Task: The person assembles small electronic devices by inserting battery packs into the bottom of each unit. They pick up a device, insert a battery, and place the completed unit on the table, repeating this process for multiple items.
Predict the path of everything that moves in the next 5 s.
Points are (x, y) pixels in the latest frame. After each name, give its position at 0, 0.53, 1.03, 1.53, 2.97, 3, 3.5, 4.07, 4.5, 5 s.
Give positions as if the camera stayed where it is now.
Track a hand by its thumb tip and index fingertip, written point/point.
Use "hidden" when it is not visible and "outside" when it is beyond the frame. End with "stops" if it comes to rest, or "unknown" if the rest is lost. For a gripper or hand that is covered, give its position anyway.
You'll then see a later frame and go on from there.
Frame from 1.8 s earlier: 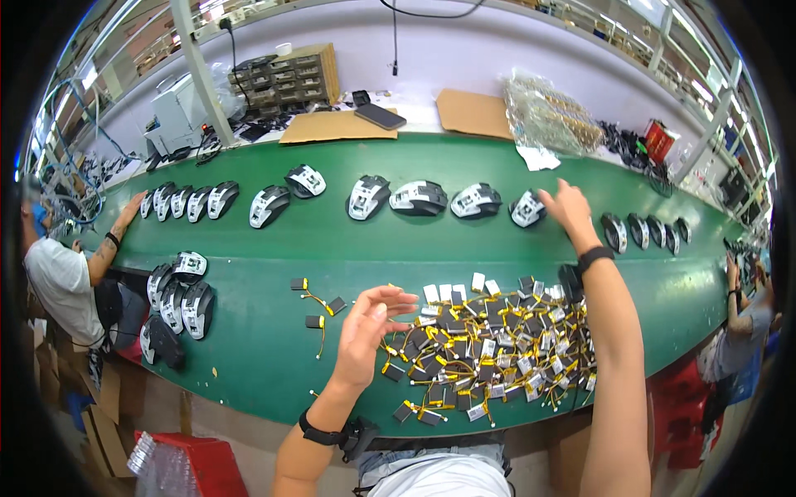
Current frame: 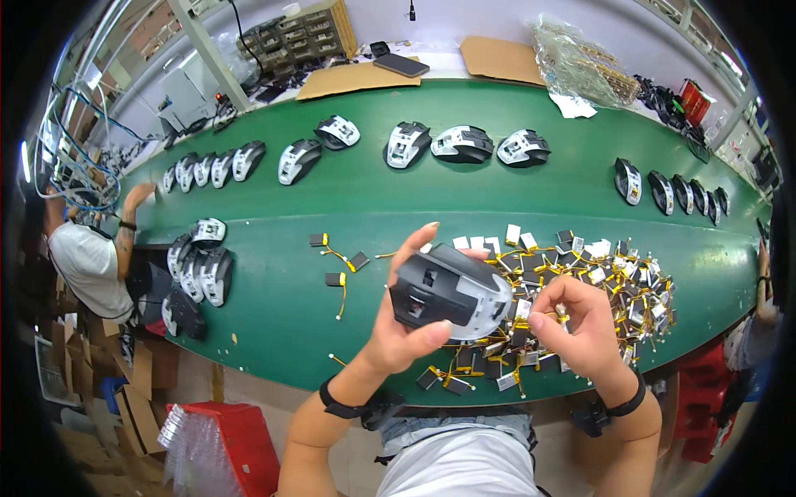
black and silver computer mouse: (453, 293) (434, 297) (444, 318) (430, 312) (455, 258) (454, 258) (445, 255) (446, 272) (453, 276) (423, 264)
small battery pack with yellow wires: (561, 318) (531, 307) (523, 305) (514, 308) hidden hidden hidden hidden hidden hidden
left hand: (449, 325)/(432, 223) (444, 341)/(415, 230) (458, 364)/(430, 261) (441, 368)/(411, 244) (395, 246)/(446, 238) (394, 245)/(445, 240) (398, 238)/(445, 232) (414, 241)/(454, 257) (419, 245)/(459, 256) (378, 240)/(428, 236)
right hand: (534, 320)/(538, 316) (499, 303)/(516, 305) (492, 305)/(508, 304) (481, 305)/(486, 288) (471, 295)/(460, 265) (469, 296)/(460, 265) (470, 309)/(456, 282) (464, 331)/(461, 323) (471, 322)/(473, 313) (444, 319)/(427, 302)

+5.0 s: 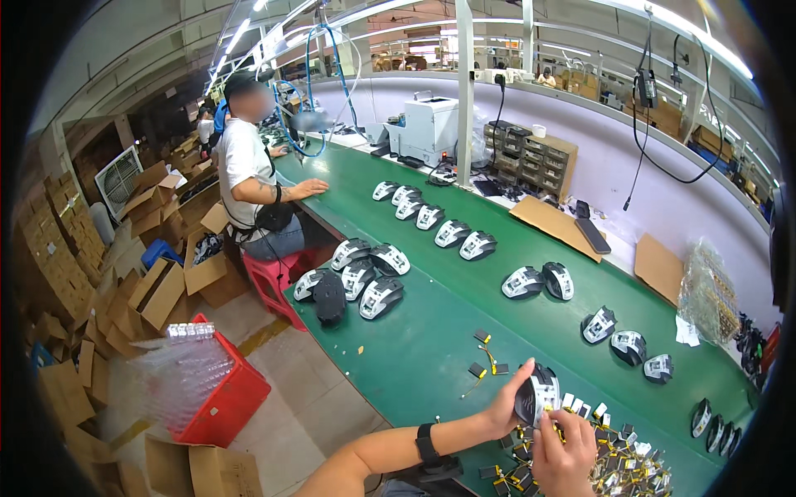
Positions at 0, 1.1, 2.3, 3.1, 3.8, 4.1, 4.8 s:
black and silver computer mouse: (539, 396) (541, 388) (695, 420) (683, 409) stops
black and silver computer mouse: (658, 368) (658, 368) (658, 368) (588, 393) (509, 339) (519, 343) (539, 375)
small battery pack with yellow wires: (545, 383) (545, 383) (545, 383) (545, 383) (542, 386) (541, 388) (545, 416)
left hand: (528, 363)/(556, 381) (512, 354)/(550, 365) (566, 409)/(572, 395) (555, 419)/(569, 389) (460, 317)/(512, 318) (486, 325)/(530, 330) (525, 351)/(561, 359)
right hand: (546, 435)/(551, 418) (548, 442)/(546, 420) (689, 396)/(703, 396) (574, 422)/(593, 370) (527, 385)/(529, 376) (557, 381)/(557, 380) (553, 422)/(554, 415)

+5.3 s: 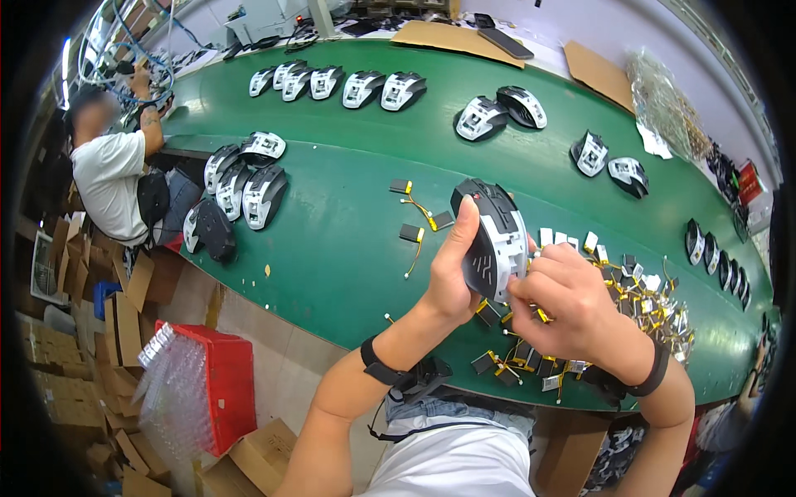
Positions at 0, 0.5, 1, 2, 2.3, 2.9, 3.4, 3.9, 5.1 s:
black and silver computer mouse: (491, 241) (504, 248) (506, 254) (514, 258) (509, 255) (488, 239) (499, 240) (524, 252) (514, 256)
small battery pack with yellow wires: (542, 313) (576, 270) (591, 280) (536, 293) (528, 297) (511, 262) (510, 269) (525, 295) (525, 305)
left hand: (455, 196)/(513, 197) (460, 206)/(522, 188) (476, 219)/(532, 198) (494, 216)/(538, 224) (488, 211)/(536, 218) (440, 202)/(501, 202) (444, 198)/(513, 198) (455, 245)/(518, 191) (469, 263)/(524, 196)
right hand: (524, 300)/(520, 290) (566, 300)/(578, 268) (588, 299)/(603, 258) (528, 301)/(543, 292) (529, 319)/(543, 310) (513, 307)/(518, 276) (535, 320)/(532, 297) (524, 304)/(510, 286) (522, 305)/(503, 266)

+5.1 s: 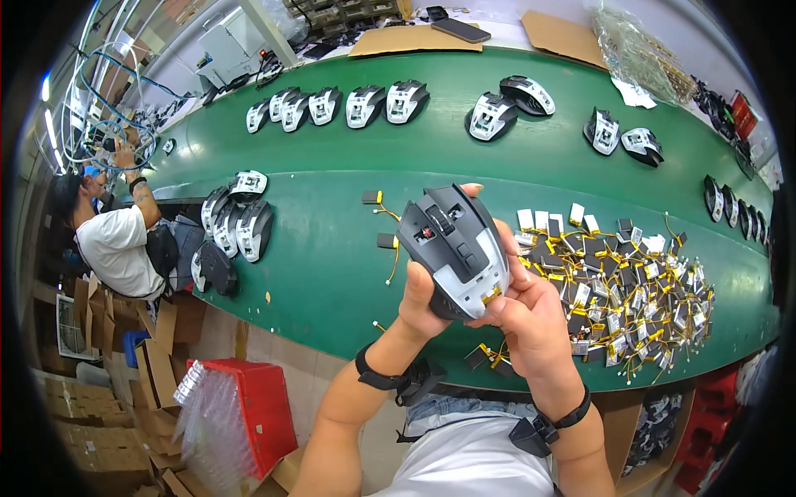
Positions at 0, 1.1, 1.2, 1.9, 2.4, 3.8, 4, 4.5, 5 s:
black and silver computer mouse: (454, 252) (700, 194) stops
black and silver computer mouse: (642, 145) (642, 145) (642, 145) (519, 277) (494, 259) (495, 254) (489, 246) (488, 246) (480, 247)
left hand: (403, 268)/(476, 184) (503, 253)/(500, 203) (485, 246)/(484, 209) (491, 265)/(528, 243) (451, 221)/(518, 216) (456, 206)/(508, 213) (455, 201)/(511, 211) (451, 200)/(505, 213) (441, 208)/(491, 215)
right hand: (494, 298)/(477, 259) (679, 172)/(693, 165) (640, 142)/(655, 130) (530, 323)/(514, 256) (662, 220)/(668, 221) (535, 299)/(532, 285) (530, 279)/(535, 274) (532, 279)/(523, 271) (518, 295)/(505, 282)

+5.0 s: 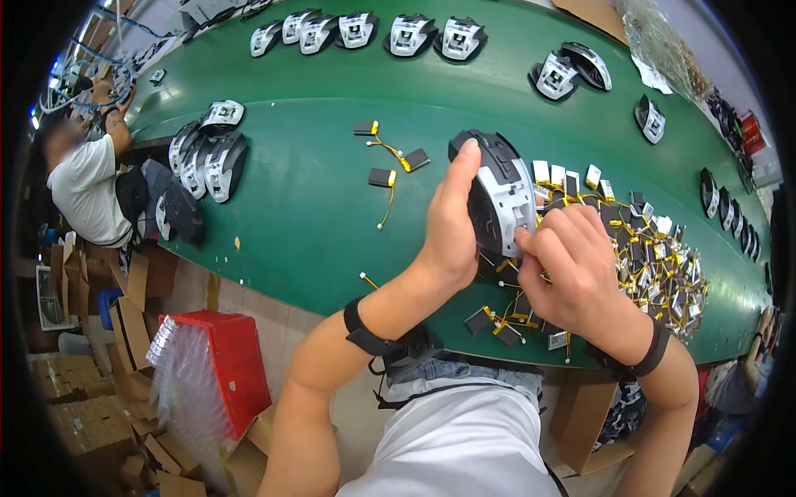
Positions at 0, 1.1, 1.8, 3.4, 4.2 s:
black and silver computer mouse: (496, 195) (514, 206) (518, 200) (504, 188) (526, 186)
left hand: (459, 143)/(513, 160) (497, 250)/(520, 135) (493, 232)/(517, 134) (466, 141)/(523, 155) (458, 136)/(523, 151)
right hand: (536, 255)/(527, 238) (535, 251)/(507, 239) (535, 259)/(504, 250) (537, 258)/(537, 236) (535, 248)/(557, 241)

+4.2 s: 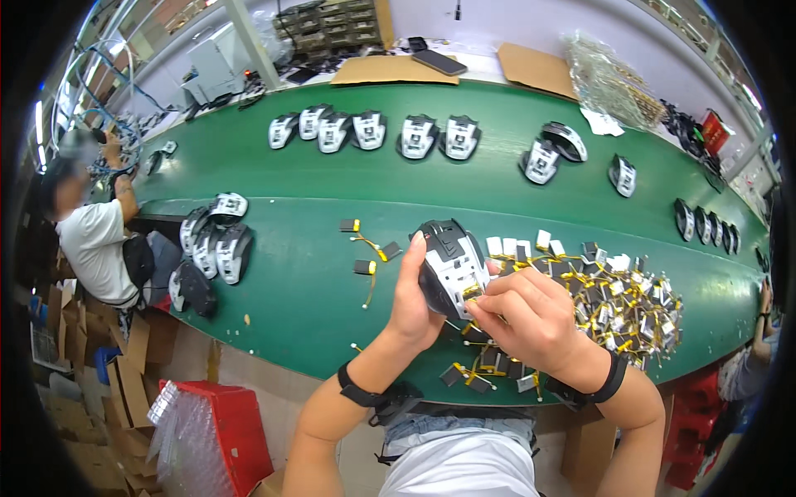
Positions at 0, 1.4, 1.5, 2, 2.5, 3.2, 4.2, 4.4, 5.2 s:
black and silver computer mouse: (450, 270) (451, 270) (446, 267) (440, 264) (435, 263) (435, 264) (657, 206) hidden hidden
small battery pack with yellow wires: (473, 293) (470, 294) (468, 291) (462, 280) (459, 281) (455, 288) hidden hidden hidden
left hand: (412, 233)/(467, 236) (417, 235)/(463, 236) (411, 234)/(457, 234) (409, 233)/(454, 237) (408, 232)/(452, 235) (394, 230)/(455, 231) (494, 266)/(505, 251) (513, 252)/(513, 241) (488, 136)/(485, 121)
right hand: (478, 310)/(493, 303) (480, 305)/(487, 297) (478, 297)/(484, 291) (477, 302)/(467, 286) (484, 312)/(464, 293) (503, 322)/(477, 293) (686, 189)/(691, 177) unknown

